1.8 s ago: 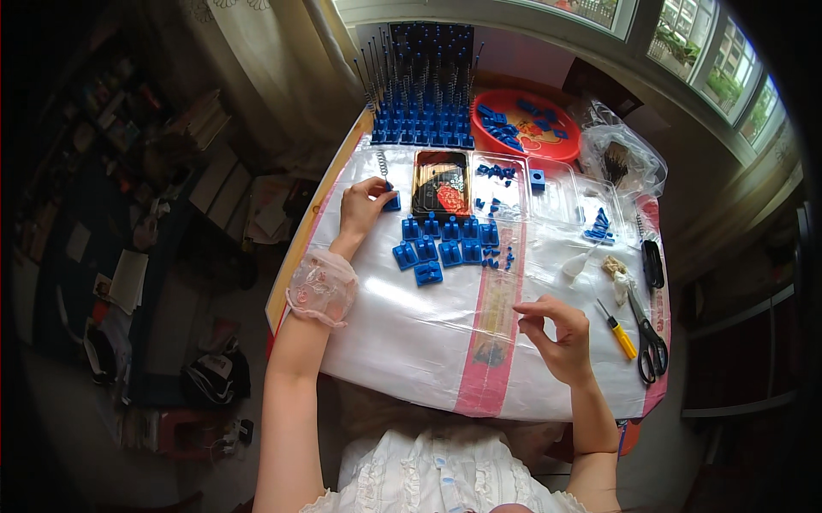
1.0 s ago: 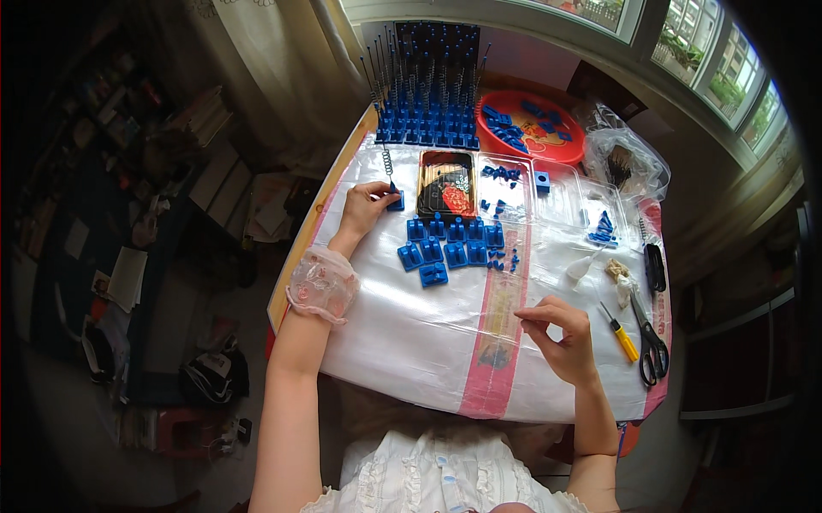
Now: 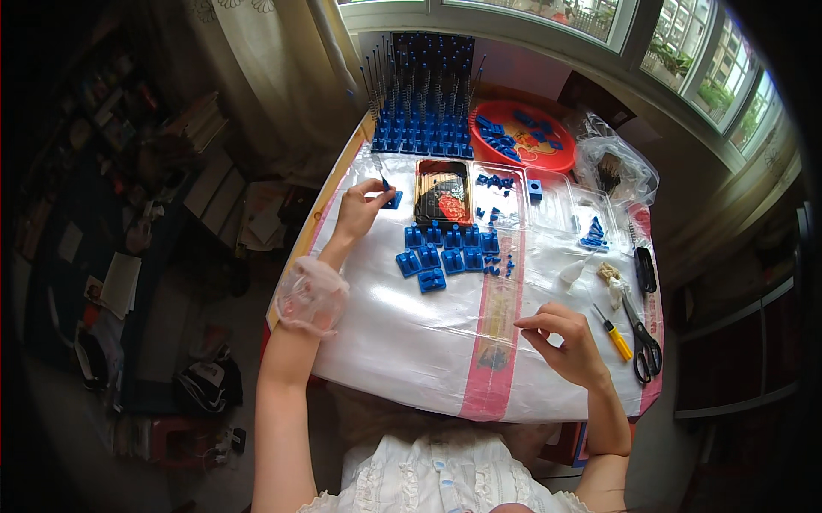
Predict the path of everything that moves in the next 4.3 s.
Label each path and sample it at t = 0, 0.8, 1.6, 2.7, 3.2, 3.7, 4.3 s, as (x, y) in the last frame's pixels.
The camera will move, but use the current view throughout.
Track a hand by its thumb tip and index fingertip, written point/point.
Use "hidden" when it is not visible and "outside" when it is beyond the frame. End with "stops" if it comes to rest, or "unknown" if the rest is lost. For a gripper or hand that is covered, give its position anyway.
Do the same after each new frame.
blue base with coiled antenna and blue tip: (387, 186) (511, 322) (511, 325) (490, 347) (418, 222) (394, 195) (400, 193)
left hand: (397, 192)/(396, 190) (501, 336)/(506, 336) (498, 328)/(501, 343) (471, 361)/(469, 365) (414, 234)/(418, 225) (399, 202)/(395, 197) (382, 209)/(369, 193)
right hand: (529, 332)/(523, 324) (513, 323)/(508, 318) (517, 321)/(512, 319) (613, 278)/(606, 275) (622, 275)/(613, 247) (596, 311)/(589, 293) (583, 285)/(595, 262)

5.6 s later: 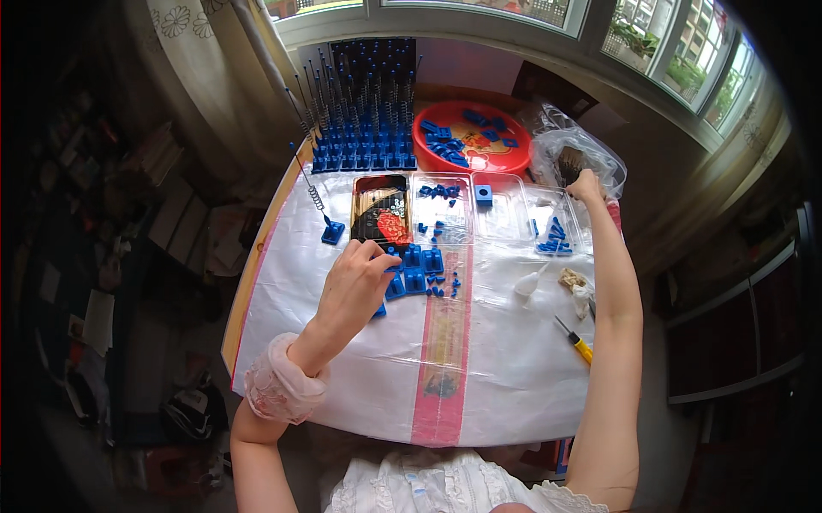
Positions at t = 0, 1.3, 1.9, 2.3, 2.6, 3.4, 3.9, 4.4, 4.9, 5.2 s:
blue plastic square base: (433, 260) (426, 329) (429, 330) (430, 330) (428, 329) (429, 328) (429, 328) (429, 327) (425, 323) (422, 327)
black coiled antenna wire: hidden hidden (470, 289) (463, 287) (449, 292) (485, 274) (461, 281) (448, 291) (511, 274) (526, 285)
left hand: (392, 277)/(398, 263) (423, 331)/(425, 318) (432, 327)/(429, 319) (432, 327)/(430, 318) (430, 327)/(428, 320) (430, 327)/(427, 319) (431, 328)/(426, 322) (429, 327)/(426, 320) (428, 323)/(424, 313) (422, 308)/(418, 294)
right hand: (569, 188)/(577, 182) (530, 291)/(530, 286) (446, 310)/(451, 302) (443, 311)/(446, 302) (440, 315)/(444, 305) (454, 297)/(461, 295) (442, 304)/(448, 299) (439, 312)/(443, 307) (487, 297)/(493, 296) (501, 308)/(507, 307)

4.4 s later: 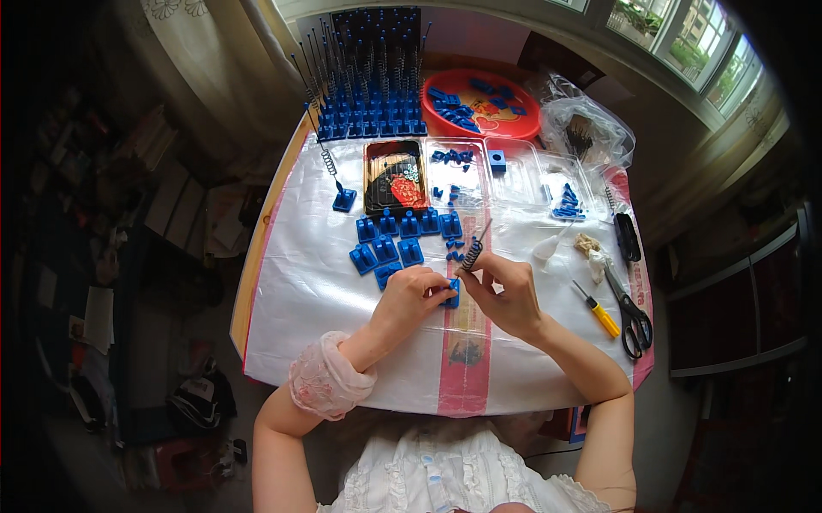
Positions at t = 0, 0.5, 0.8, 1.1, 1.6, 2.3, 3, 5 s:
black coiled antenna wire: (473, 254) (537, 236) (549, 248) (546, 261) (549, 259) (562, 258) (545, 259) (420, 238)
small white glue bottle: (545, 248) (545, 248) (545, 248) (545, 248) (545, 248) (545, 248) hidden (603, 253)
tiny blue plastic cap: hidden hidden hidden hidden (451, 245) (470, 276) hidden hidden
left hand: (449, 293)/(446, 287) (448, 289)/(444, 279) (445, 273)/(441, 259) (457, 256)/(460, 244) (459, 248)/(459, 242) (466, 280)/(468, 270) (432, 268)/(433, 261) (409, 230)/(408, 227)
right hand: (464, 276)/(469, 271) (513, 260)/(519, 259) (525, 271)/(531, 270) (523, 280)/(529, 278) (526, 277)/(532, 275) (538, 281)/(547, 279) (532, 286)/(540, 286) (605, 255)/(599, 245)

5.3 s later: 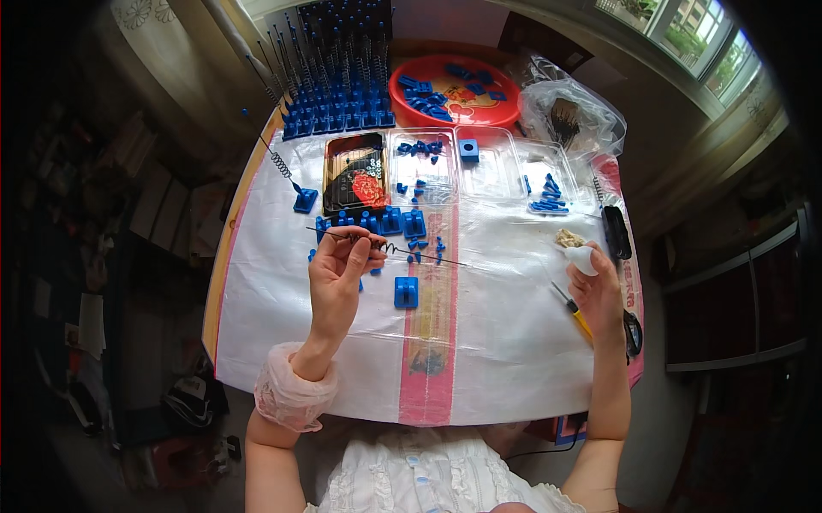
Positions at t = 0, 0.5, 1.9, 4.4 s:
small white glue bottle: (581, 259) (570, 274) stops
left hand: (365, 240)/(368, 233) (383, 250)/(380, 235) (383, 248)/(386, 238) unknown
right hand: (594, 251)/(586, 245) (574, 263)/(575, 263) (570, 267)/(577, 270) (570, 266)/(577, 269)

